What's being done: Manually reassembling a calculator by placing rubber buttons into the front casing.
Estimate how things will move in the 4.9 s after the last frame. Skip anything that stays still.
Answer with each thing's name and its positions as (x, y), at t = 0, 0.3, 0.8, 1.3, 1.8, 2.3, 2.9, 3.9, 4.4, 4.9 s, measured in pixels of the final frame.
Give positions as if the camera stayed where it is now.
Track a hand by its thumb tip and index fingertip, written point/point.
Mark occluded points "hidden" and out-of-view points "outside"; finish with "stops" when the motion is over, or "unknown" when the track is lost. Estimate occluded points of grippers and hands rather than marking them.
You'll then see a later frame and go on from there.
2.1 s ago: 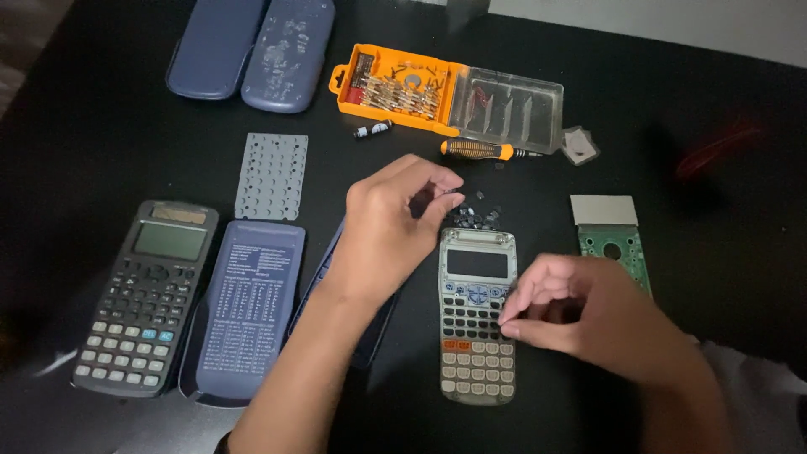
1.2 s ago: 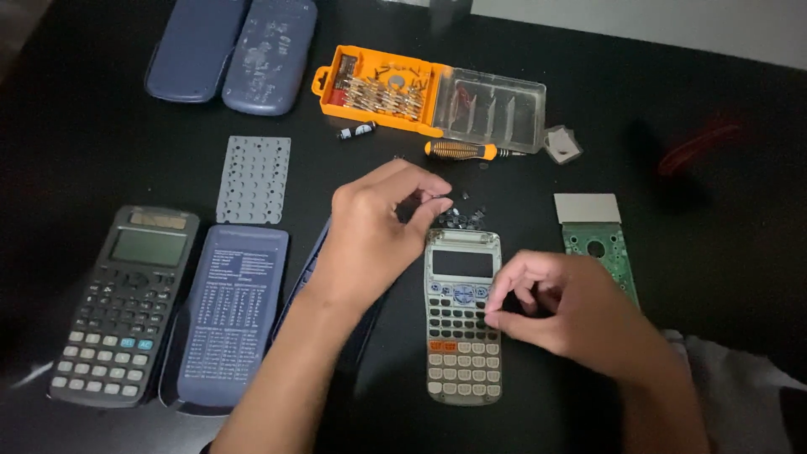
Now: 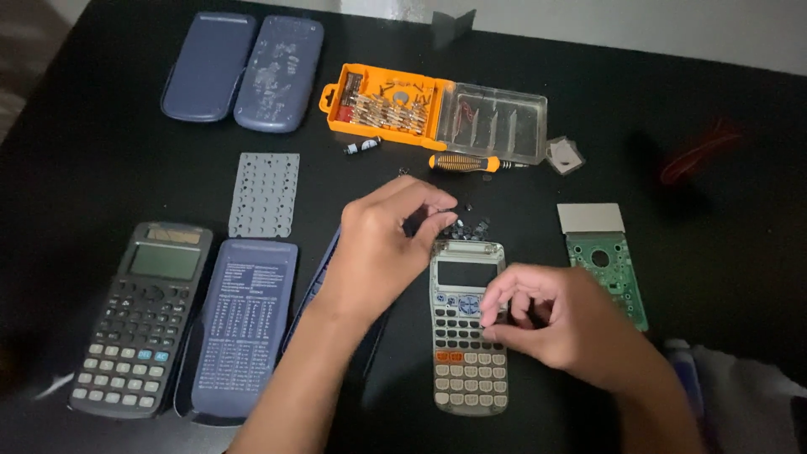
small black calculator button: (453, 211) (476, 242) (504, 265) (508, 274) (491, 297) (474, 335) (476, 326) hidden hidden hidden
left hand: (449, 217)/(455, 206) (474, 251)/(480, 239) (507, 283)/(512, 258) (506, 287)/(517, 263) (443, 225)/(465, 220) (432, 229)/(451, 219) (429, 236)/(456, 222) (429, 240)/(465, 210) (425, 222)/(444, 210) (421, 210)/(430, 198)
right hand: (486, 343)/(483, 326) (489, 297)/(488, 291) (498, 276)/(503, 264) (504, 282)/(509, 277) (493, 306)/(493, 296) (474, 345)/(485, 345) (477, 335)/(485, 335) (502, 240)/(504, 203) (492, 239)/(493, 223) (504, 228)/(506, 216)

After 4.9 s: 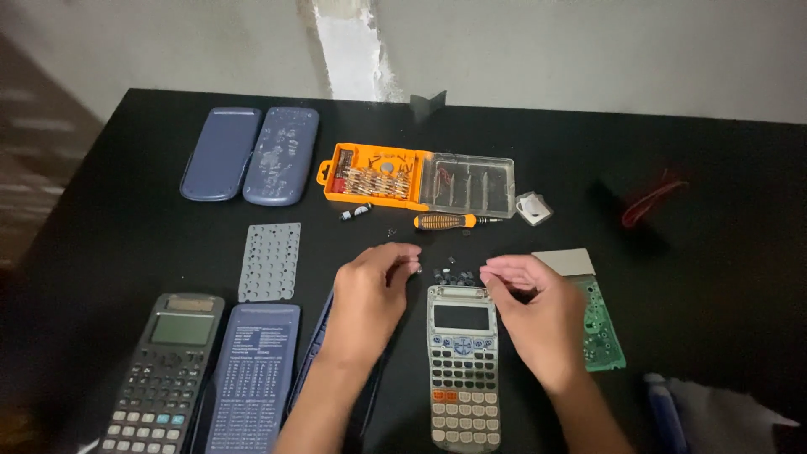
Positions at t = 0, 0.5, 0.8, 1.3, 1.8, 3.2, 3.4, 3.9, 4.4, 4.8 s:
small black calculator button: (482, 271) (491, 275) (490, 273) (489, 271) (485, 278) (491, 348) (492, 348) (489, 351) (490, 351) (496, 340)
right hand: (485, 276)/(486, 265) (495, 277)/(494, 262) (496, 277)/(496, 260) (490, 275)/(501, 255) (483, 284)/(491, 264) (495, 355)/(488, 342) (498, 350)/(489, 344) (492, 355)/(487, 348) (489, 360)/(485, 346) (502, 347)/(499, 334)

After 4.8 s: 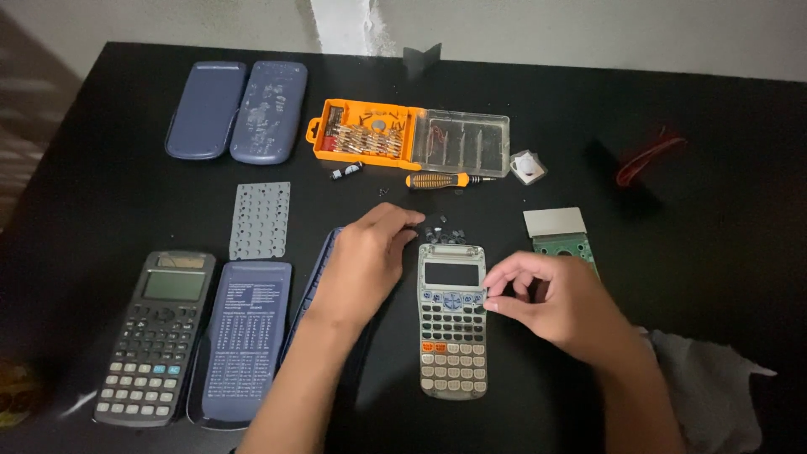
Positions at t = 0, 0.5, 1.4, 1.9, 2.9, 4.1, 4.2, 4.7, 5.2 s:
small black calculator button: (485, 296) (481, 300) (487, 272) (489, 272) (469, 309) hidden hidden hidden hidden
left hand: (409, 230)/(422, 220) (409, 231)/(422, 220) (482, 275)/(492, 261) (469, 259)/(470, 226) (458, 246)/(456, 237) (478, 295)/(483, 268) (479, 300)/(482, 269) (479, 296)/(480, 269) (417, 236)/(425, 221)
right hand: (491, 304)/(488, 291) (483, 302)/(484, 293) (485, 277)/(481, 258) (494, 280)/(488, 262) (469, 314)/(463, 311) (480, 290)/(473, 267) (484, 279)/(479, 258) (474, 290)/(475, 271) (507, 264)/(505, 248)

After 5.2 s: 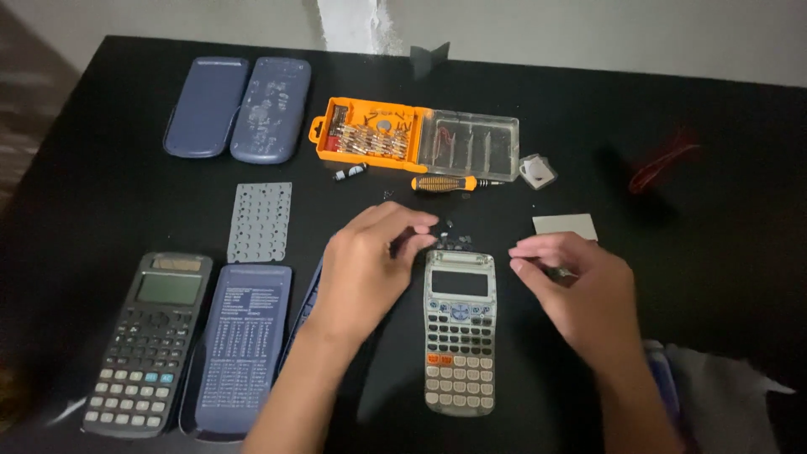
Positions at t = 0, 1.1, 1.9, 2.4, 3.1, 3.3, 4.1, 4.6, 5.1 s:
small black calculator button: (434, 232) (467, 279) (469, 280) (457, 315) (450, 320) (445, 321) (456, 316) stops
left hand: (425, 239)/(434, 223) (465, 281)/(466, 273) (475, 286)/(466, 272) (442, 238)/(439, 228) (419, 215)/(410, 207) (406, 209)/(401, 203) stops
right hand: (517, 269)/(515, 252) (469, 292)/(467, 271) (469, 281)/(470, 274) (460, 325)/(454, 318) (453, 323)/(448, 323) (448, 322)/(443, 323) (456, 318)/(457, 315) stops

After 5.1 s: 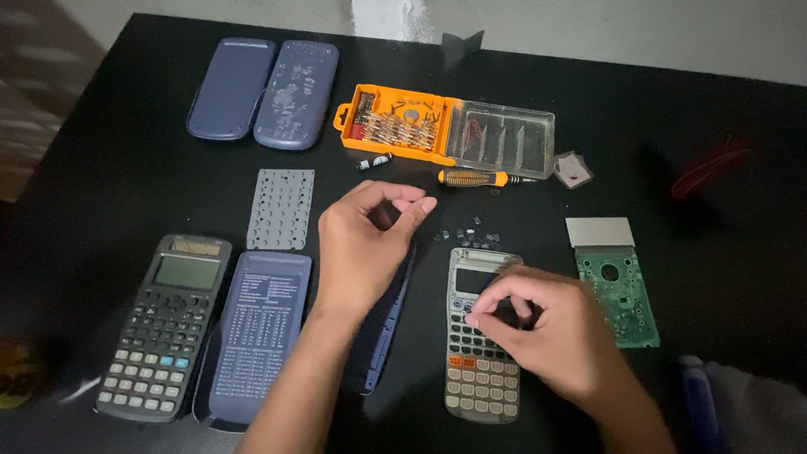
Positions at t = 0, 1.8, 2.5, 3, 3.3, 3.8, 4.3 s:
small black calculator button: hidden (462, 233) (514, 276) (472, 307) (446, 314) (455, 306) (469, 290)
left hand: (430, 204)/(426, 194) (460, 231)/(468, 228) (515, 283)/(533, 263) (462, 229)/(473, 221) (447, 210)/(460, 206) (447, 209)/(457, 195) (482, 243)/(480, 189)
right hand: (470, 319)/(474, 316) (707, 414)/(687, 415) (520, 267)/(534, 231) (474, 312)/(478, 283) (450, 319)/(449, 290) (460, 315)/(457, 290) (469, 301)/(479, 277)

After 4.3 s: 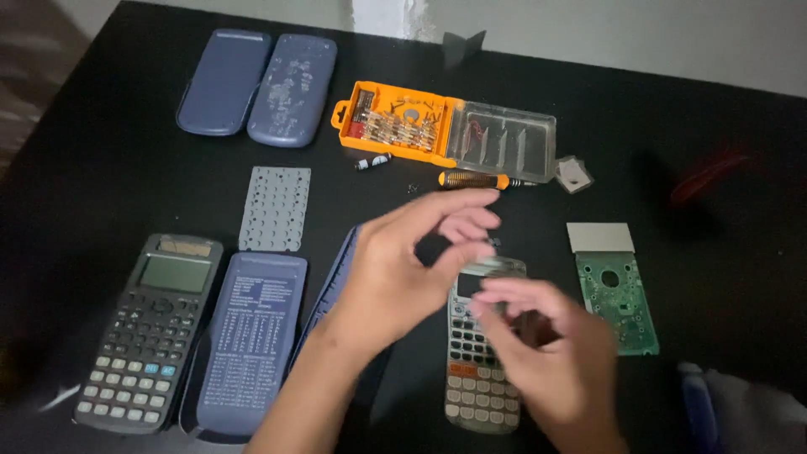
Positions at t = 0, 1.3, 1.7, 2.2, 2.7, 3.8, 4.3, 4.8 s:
small black calculator button: (474, 300) (523, 299) (523, 334) (510, 345) (510, 339) hidden hidden hidden
small black calculator button: hidden hidden hidden hidden hidden (451, 239) (525, 267) (538, 288)
left hand: (491, 253)/(493, 197) (485, 274)/(520, 195) (434, 258)/(472, 203) (422, 254)/(471, 213) (434, 261)/(470, 234) (438, 241)/(453, 230) (496, 264)/(517, 271) (524, 286)/(554, 288)
right hand: (474, 312)/(484, 287) (529, 302)/(531, 260) (532, 345)/(513, 339) (513, 356)/(504, 349) (513, 345)/(514, 347) (531, 311)/(529, 315) (540, 293)/(542, 273) (528, 307)/(533, 278)

